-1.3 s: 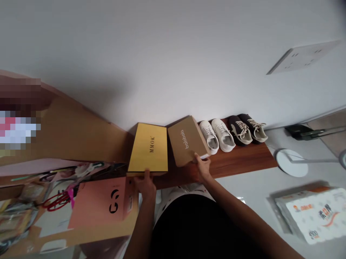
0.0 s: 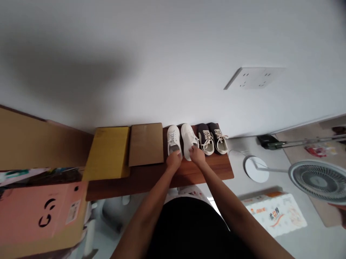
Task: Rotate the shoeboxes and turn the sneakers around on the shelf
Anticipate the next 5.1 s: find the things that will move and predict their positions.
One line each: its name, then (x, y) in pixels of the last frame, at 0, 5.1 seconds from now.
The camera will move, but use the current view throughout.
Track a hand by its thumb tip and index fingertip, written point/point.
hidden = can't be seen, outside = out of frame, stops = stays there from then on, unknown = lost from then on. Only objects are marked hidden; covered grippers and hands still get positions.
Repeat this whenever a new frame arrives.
yellow shoebox: (108, 153) (93, 152)
white sneaker: (189, 140) (184, 145)
left hand: (180, 154)/(180, 153) (84, 168)/(84, 159)

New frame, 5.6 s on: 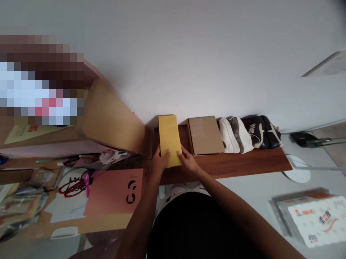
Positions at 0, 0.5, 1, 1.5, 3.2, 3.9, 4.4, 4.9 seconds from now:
yellow shoebox: (170, 140) (177, 139) (169, 139) stops
left hand: (168, 152)/(161, 145) (165, 153)/(169, 153) (160, 154)/(159, 152) (160, 154)/(156, 150) (201, 146)/(192, 141) (200, 143)/(193, 143) (205, 151)/(194, 143) (209, 151)/(197, 143)
right hand: (178, 153)/(178, 146) (191, 151)/(189, 145) (186, 153)/(186, 148) (184, 153)/(182, 150) (220, 144)/(222, 139) (214, 142)/(217, 142) (222, 142)/(215, 145) unknown

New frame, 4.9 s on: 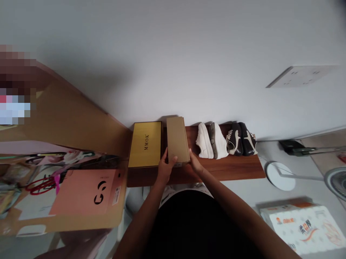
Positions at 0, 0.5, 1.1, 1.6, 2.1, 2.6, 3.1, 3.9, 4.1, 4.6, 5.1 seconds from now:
brown shoebox: (178, 140) (181, 140) (185, 140) (181, 140) (181, 141) (181, 139) stops
left hand: (176, 157)/(168, 148) (177, 157)/(170, 150) (174, 155)/(175, 155) (172, 156)/(169, 154) (171, 154)/(168, 152) (172, 151)/(168, 149) (173, 152)/(165, 149) unknown

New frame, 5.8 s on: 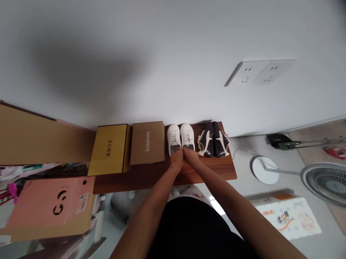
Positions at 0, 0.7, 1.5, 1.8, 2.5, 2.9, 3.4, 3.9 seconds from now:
yellow shoebox: (109, 149) (109, 149) (109, 149) (109, 149) (109, 149) (109, 149) (109, 151) (98, 154)
left hand: (180, 154)/(180, 152) (208, 157)/(204, 150) (213, 155)/(211, 151) (212, 152)/(211, 151) (213, 155)/(214, 150) (160, 176)/(161, 183) (103, 172)/(105, 173) (110, 180)/(114, 177)
right hand: (185, 154)/(184, 154) (220, 153)/(222, 152) (217, 153)/(219, 152) (217, 151)/(218, 151) (218, 152)/(219, 148) (187, 183)/(187, 181) (152, 161)/(154, 162) (140, 171)/(141, 167)

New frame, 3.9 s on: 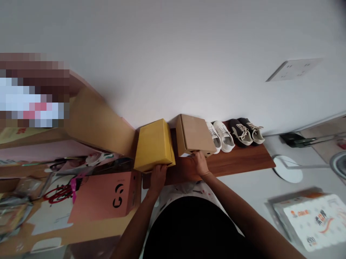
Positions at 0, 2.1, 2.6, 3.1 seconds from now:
yellow shoebox: (154, 145) (174, 136) stops
left hand: (165, 170)/(166, 167) (221, 141)/(210, 137) (250, 141)/(248, 142) (250, 138)/(245, 136)
right hand: (192, 159)/(192, 155) (240, 147)/(238, 143) (251, 140)/(249, 139) (264, 134)/(261, 139)

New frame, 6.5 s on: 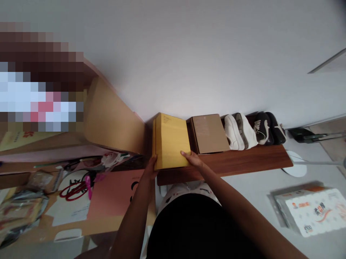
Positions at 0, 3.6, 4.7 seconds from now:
left hand: (157, 155)/(161, 154) (167, 150)/(157, 147) (200, 141)/(197, 141)
right hand: (181, 152)/(180, 150) (192, 153)/(193, 145) (216, 138)/(218, 136)

